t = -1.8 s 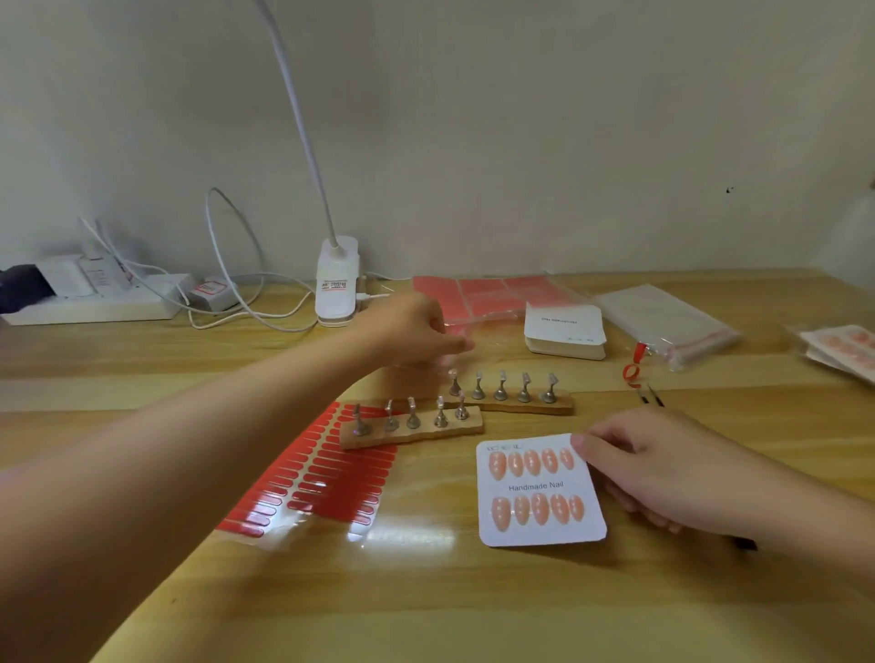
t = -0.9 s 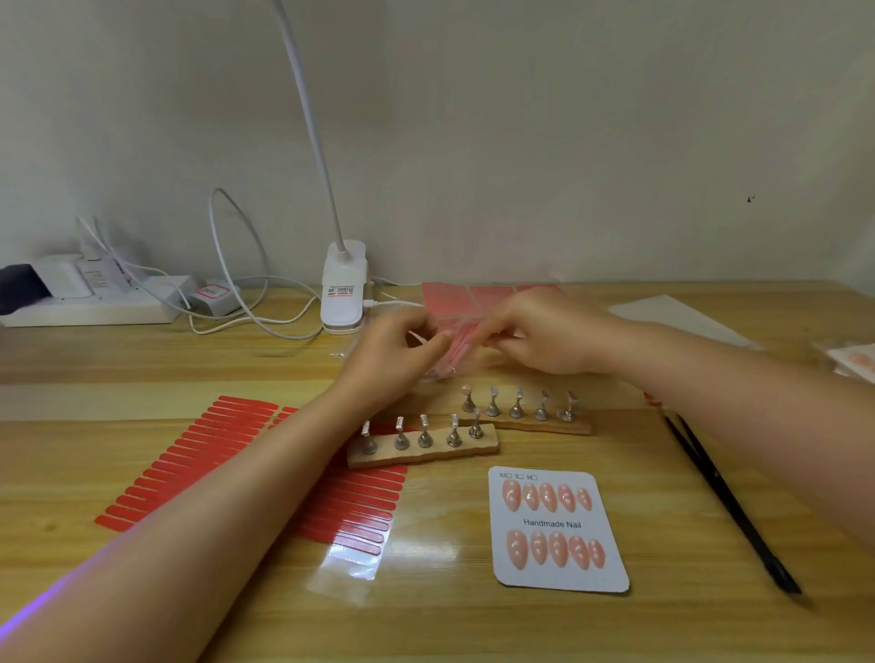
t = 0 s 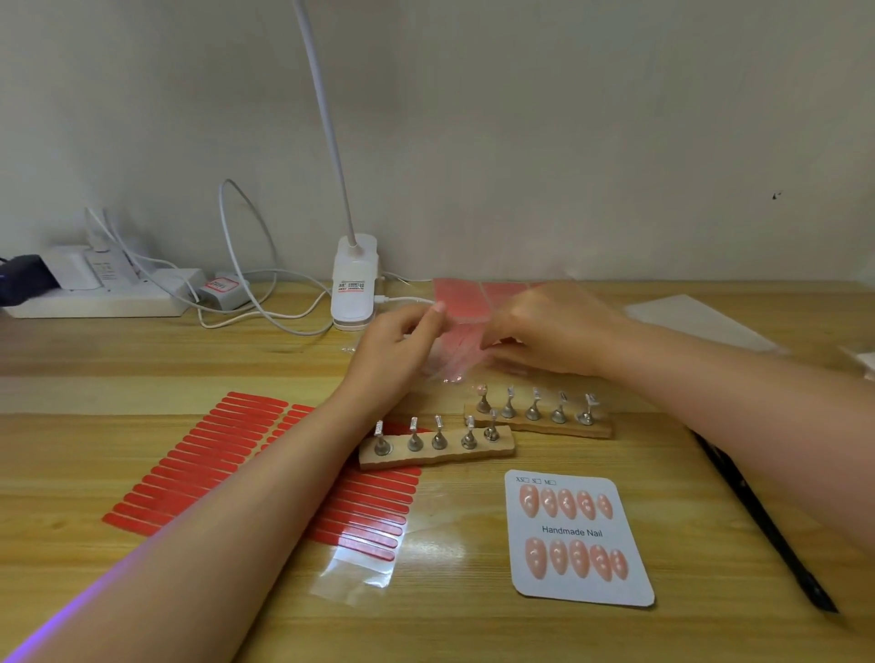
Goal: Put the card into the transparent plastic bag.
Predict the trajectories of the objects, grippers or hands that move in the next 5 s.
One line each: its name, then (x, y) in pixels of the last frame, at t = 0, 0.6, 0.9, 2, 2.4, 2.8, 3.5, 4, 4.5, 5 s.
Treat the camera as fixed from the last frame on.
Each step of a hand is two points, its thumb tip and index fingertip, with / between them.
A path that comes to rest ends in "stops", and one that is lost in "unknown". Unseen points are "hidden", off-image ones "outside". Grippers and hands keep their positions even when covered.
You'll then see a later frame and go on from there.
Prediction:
white card with pink press-on nails: (576, 535) (576, 535) (576, 535) (576, 535) (576, 535) (576, 535) (576, 535) (576, 535) (576, 535) (642, 511)
transparent self-seal plastic bag: (451, 344) (475, 320) (532, 262) (560, 491) (547, 512) (591, 468) (608, 465) (592, 414) (542, 433) (525, 487)
left hand: (441, 303)/(456, 330) (455, 353)/(468, 349) (452, 334)/(462, 315) (569, 438)/(556, 464) (578, 446)/(574, 450) (584, 460)/(568, 421) (649, 457)/(592, 311) (587, 445)/(571, 434) (518, 436)/(529, 417) (498, 482)/(519, 444)
right hand: (475, 341)/(465, 344) (522, 296)/(525, 304) (591, 234)/(585, 250) (676, 452)/(602, 419) (609, 478)/(586, 482) (649, 464)/(623, 423) (643, 415)/(615, 445) (710, 389)/(608, 468) outside/(527, 492) (681, 493)/(674, 508)

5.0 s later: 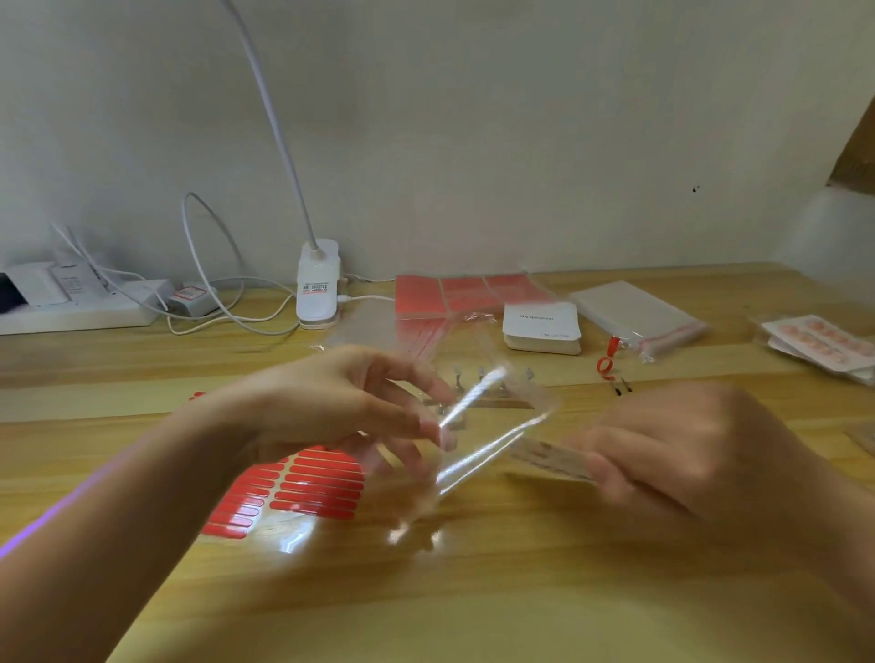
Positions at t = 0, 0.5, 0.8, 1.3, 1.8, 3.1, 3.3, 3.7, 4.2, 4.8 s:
white card with pink press-on nails: (563, 461) (608, 350) (606, 327) (647, 283) (649, 360) (570, 456) (569, 459) (576, 465) (588, 467) (591, 465)
transparent self-seal plastic bag: (458, 444) (452, 480) (486, 577) (488, 520) (475, 566) (457, 478) (456, 476) (457, 481) (465, 472) (477, 469)
left hand: (433, 440)/(455, 410) (463, 478)/(488, 398) (519, 489)/(527, 461) (512, 482)/(539, 451) (549, 598)/(532, 562) (473, 419)/(529, 430) (484, 410)/(535, 415) (479, 523)/(511, 408) (477, 484)/(510, 402) (471, 496)/(507, 419)
right hand: (580, 435)/(585, 453) (646, 310)/(621, 333) (641, 324)/(635, 284) (648, 324)/(637, 282) (691, 335)/(675, 322) (582, 433)/(568, 430) (578, 429)/(566, 428) (580, 434)/(569, 421) (589, 440)/(573, 428) (591, 443)/(573, 432)

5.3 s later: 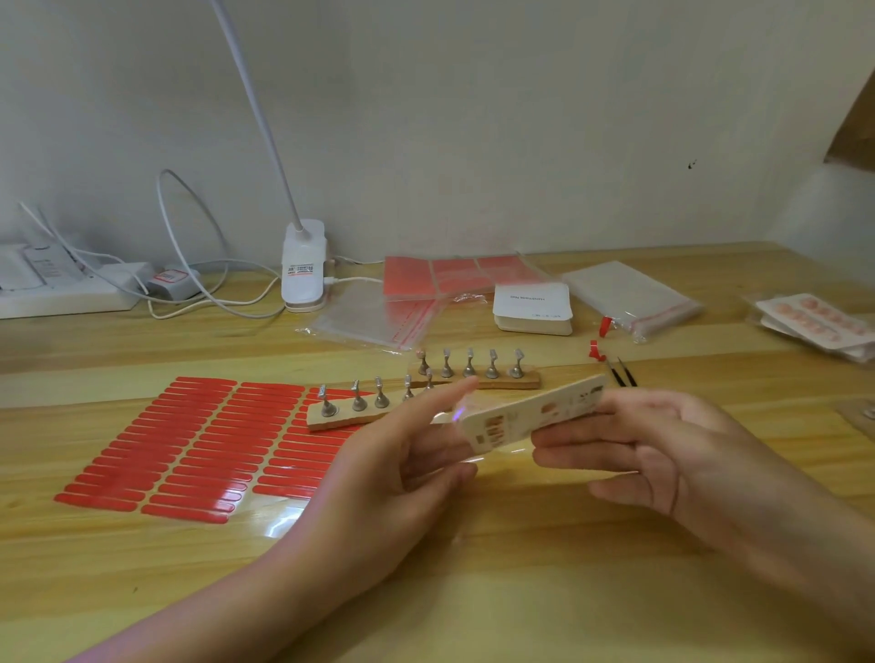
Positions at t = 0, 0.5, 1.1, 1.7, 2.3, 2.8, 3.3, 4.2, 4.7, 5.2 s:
white card with pink press-on nails: (533, 414) (532, 401) (519, 416) (500, 463) (529, 453) (509, 452) (515, 447) (481, 460) (483, 472) (471, 461)
transparent self-seal plastic bag: (458, 437) (457, 427) (453, 433) (462, 456) (486, 455) (485, 452) (498, 447) (513, 463) (518, 472) (509, 465)
left hand: (457, 473)/(480, 390) (466, 467)/(482, 380) (477, 463)/(500, 390) (461, 491)/(521, 406) (528, 559)/(537, 343) (521, 531)/(507, 335) (528, 537)/(522, 328) (548, 544)/(551, 351) (544, 546)/(567, 381) (543, 535)/(554, 361)
right hand: (585, 411)/(529, 422) (590, 417)/(552, 383) (570, 428)/(544, 427) (554, 461)/(511, 434) (567, 426)/(551, 395) (576, 442)/(548, 369) (578, 454)/(508, 458) (511, 483)/(515, 483) (512, 475)/(504, 491) (526, 471)/(484, 452)

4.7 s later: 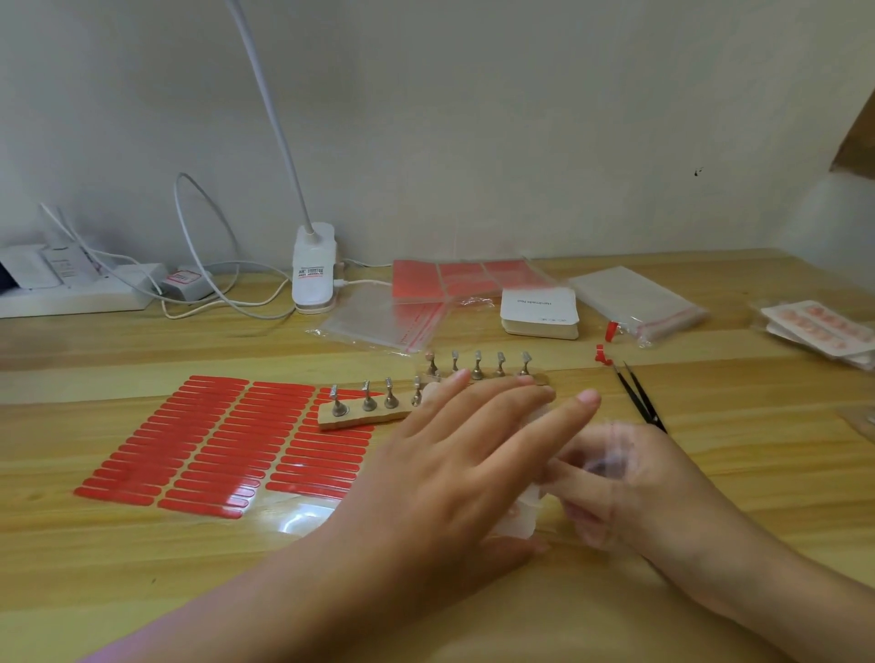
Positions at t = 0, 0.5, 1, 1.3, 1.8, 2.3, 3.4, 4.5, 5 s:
white card with pink press-on nails: (492, 472) (482, 460) (529, 402) (513, 412) (515, 426) stops
transparent self-seal plastic bag: (526, 472) (519, 464) (533, 409) (531, 444) (520, 452) stops
thin clear peel-off strip: hidden hidden hidden hidden hidden hidden hidden (520, 526) (731, 224)
left hand: (551, 545)/(576, 383) (551, 534)/(563, 364) (535, 455)/(549, 341) (489, 440)/(521, 445) (489, 485)/(510, 470) (478, 481)/(509, 461) (472, 482)/(515, 469) (469, 478)/(511, 450) (473, 479)/(511, 450)
right hand: (521, 474)/(512, 490) (536, 470)/(494, 452) (546, 424)/(538, 414) (547, 429)/(549, 430) (522, 499)/(507, 494) (464, 519)/(457, 514) (446, 510)/(470, 522) (510, 550)/(555, 574) (771, 219)/(722, 236)

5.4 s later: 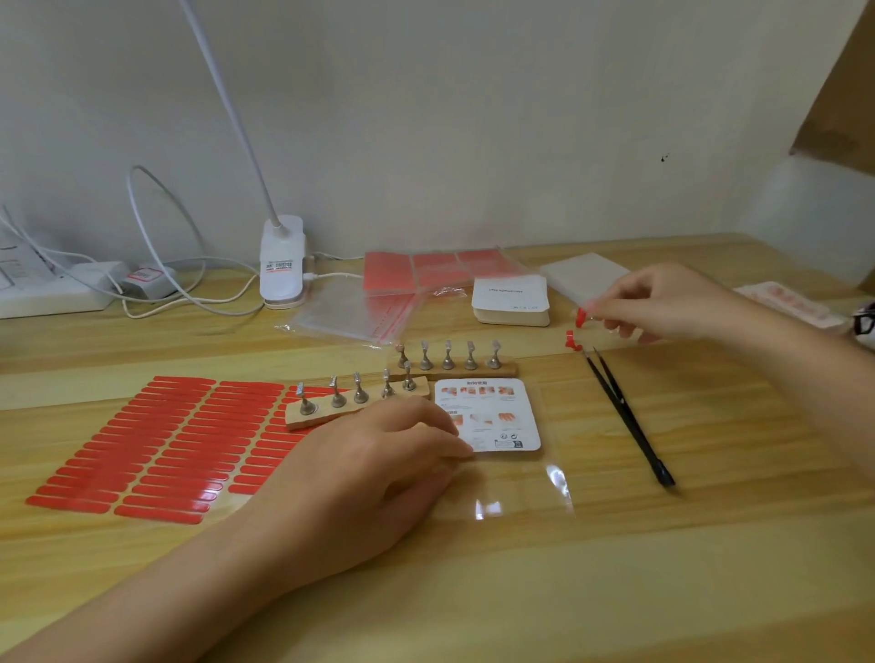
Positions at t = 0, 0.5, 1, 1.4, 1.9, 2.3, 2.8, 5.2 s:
thin clear peel-off strip: (602, 313) (603, 310) (596, 313) (590, 317) (581, 322) (619, 309) (610, 304) (567, 286)
left hand: (458, 472)/(475, 458) (436, 460)/(474, 436) (412, 519)/(472, 510) (444, 512)/(472, 503) (595, 332)/(577, 286) (588, 312)/(591, 294) (603, 298)/(595, 271) (426, 488)/(455, 438)
right hand: (571, 303)/(587, 323) (596, 310)/(609, 286) (592, 258)/(587, 279) (586, 268)/(612, 284) (573, 247)/(624, 285) (627, 257)/(617, 265) (610, 295)/(591, 298) (579, 297)/(560, 288)

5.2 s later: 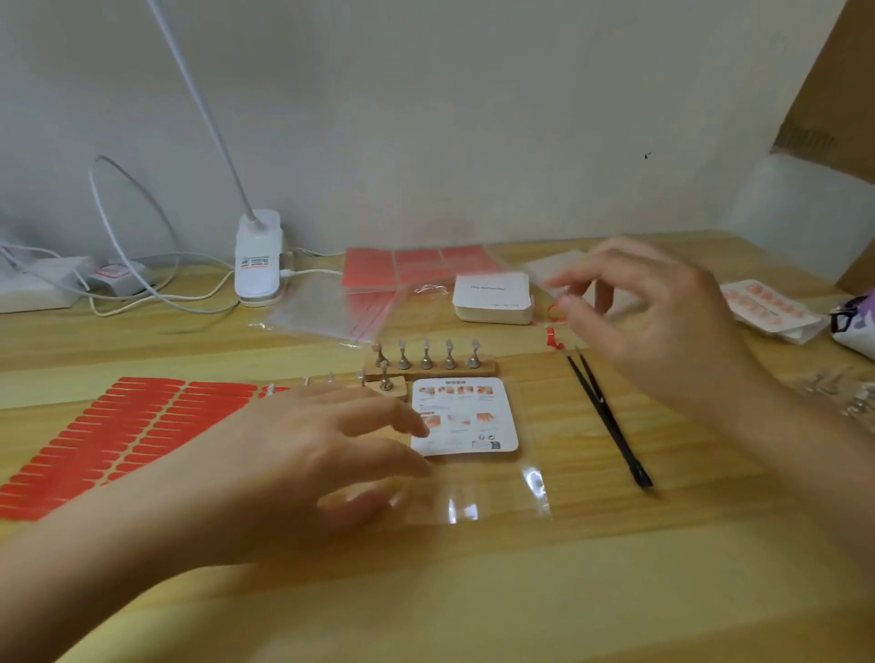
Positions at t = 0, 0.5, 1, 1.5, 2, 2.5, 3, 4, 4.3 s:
transparent self-seal plastic bag: (470, 443) (464, 434) (465, 425) (469, 430) (468, 429) (475, 426) stops
left hand: (399, 493)/(430, 440) (419, 460)/(437, 451) (428, 456)/(436, 447) (447, 477)/(454, 473) (449, 465)/(453, 466) (456, 444)/(457, 466) (458, 433)/(443, 447) (456, 412)/(438, 432) (460, 414)/(440, 430)
right hand: (556, 295)/(537, 286) (551, 433)/(514, 426) (502, 462)/(492, 462) (507, 459)/(496, 461) (510, 466)/(509, 469) (517, 431)/(510, 444) (520, 418)/(524, 440) (513, 427)/(527, 444) (508, 427)/(525, 403)

